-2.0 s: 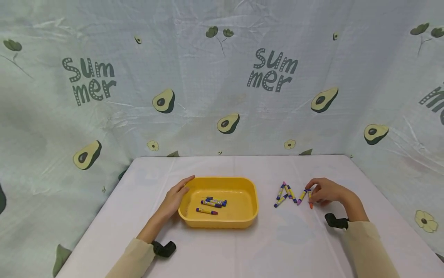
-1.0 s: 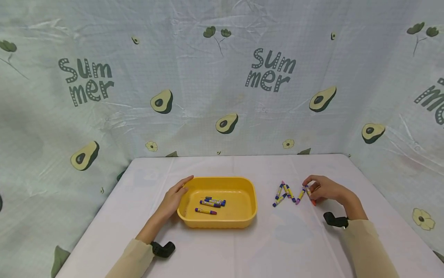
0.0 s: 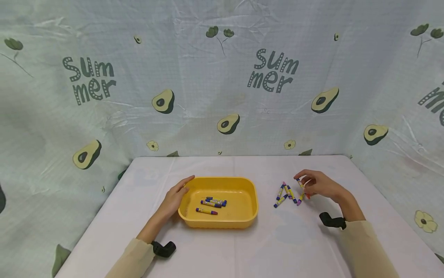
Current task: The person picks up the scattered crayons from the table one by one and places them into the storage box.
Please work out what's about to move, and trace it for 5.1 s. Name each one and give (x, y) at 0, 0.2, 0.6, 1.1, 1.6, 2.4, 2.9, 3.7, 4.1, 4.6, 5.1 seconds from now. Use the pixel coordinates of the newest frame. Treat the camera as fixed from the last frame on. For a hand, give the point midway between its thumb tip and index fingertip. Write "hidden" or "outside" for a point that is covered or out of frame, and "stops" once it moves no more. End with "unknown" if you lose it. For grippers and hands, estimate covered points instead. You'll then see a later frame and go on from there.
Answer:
orange crayon: (303, 188) (298, 189) (285, 186) (261, 176) (231, 181) (213, 199) (212, 202) stops
right hand: (296, 185) (291, 184) (277, 183) (253, 176) (224, 181) (207, 200) (206, 201) (218, 188) (246, 180) (276, 179) (291, 181)

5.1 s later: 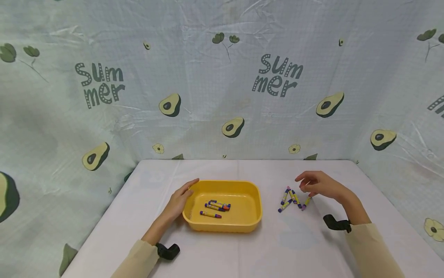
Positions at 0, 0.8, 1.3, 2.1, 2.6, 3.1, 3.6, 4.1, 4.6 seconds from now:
purple crayon: (307, 202) (306, 203) (308, 199) (309, 197) (307, 192) (302, 194) (291, 192) (272, 181) (253, 177)
right hand: (295, 185) (301, 194) (302, 195) (302, 193) (300, 189) (294, 190) (283, 187) (264, 178) (245, 175)

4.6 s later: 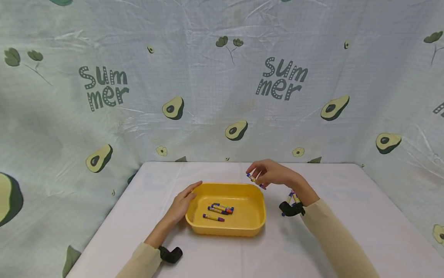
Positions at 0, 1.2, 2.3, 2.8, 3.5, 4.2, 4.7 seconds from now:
purple crayon: (256, 181) (221, 202) (222, 207) (228, 205) stops
right hand: (248, 179) (213, 202) (214, 204) (218, 199) (251, 184) (289, 191) (293, 199)

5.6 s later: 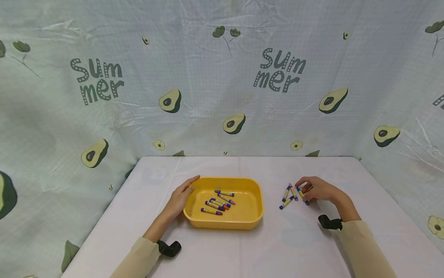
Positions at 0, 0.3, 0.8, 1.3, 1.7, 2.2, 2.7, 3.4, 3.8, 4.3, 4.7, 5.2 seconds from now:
blue crayon: (303, 196) (303, 197) (301, 195) (302, 195) (301, 191) (296, 190) (284, 185) (250, 176) (232, 181) (220, 193) (219, 199) (219, 200)
right hand: (296, 194) (296, 194) (297, 195) (298, 193) (296, 190) (289, 187) (278, 183) (246, 177) (228, 182) (215, 194) (214, 199) (214, 199)

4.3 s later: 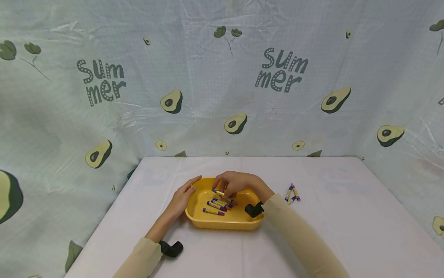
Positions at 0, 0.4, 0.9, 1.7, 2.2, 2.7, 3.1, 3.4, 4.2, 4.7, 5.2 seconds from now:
right hand: (216, 194) (215, 199) (215, 200) (219, 195) (249, 181) (282, 183) (289, 186) (289, 188) (293, 189) stops

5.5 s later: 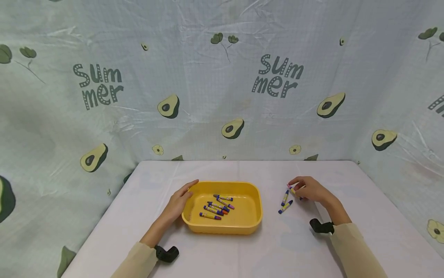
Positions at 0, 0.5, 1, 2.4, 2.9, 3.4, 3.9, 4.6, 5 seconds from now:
pink crayon: (295, 193) (288, 190) (276, 187) (230, 190) (231, 198) (232, 207) stops
right hand: (289, 190) (281, 186) (270, 183) (223, 188) (224, 196) (225, 196) (227, 190) (268, 186) (279, 190)

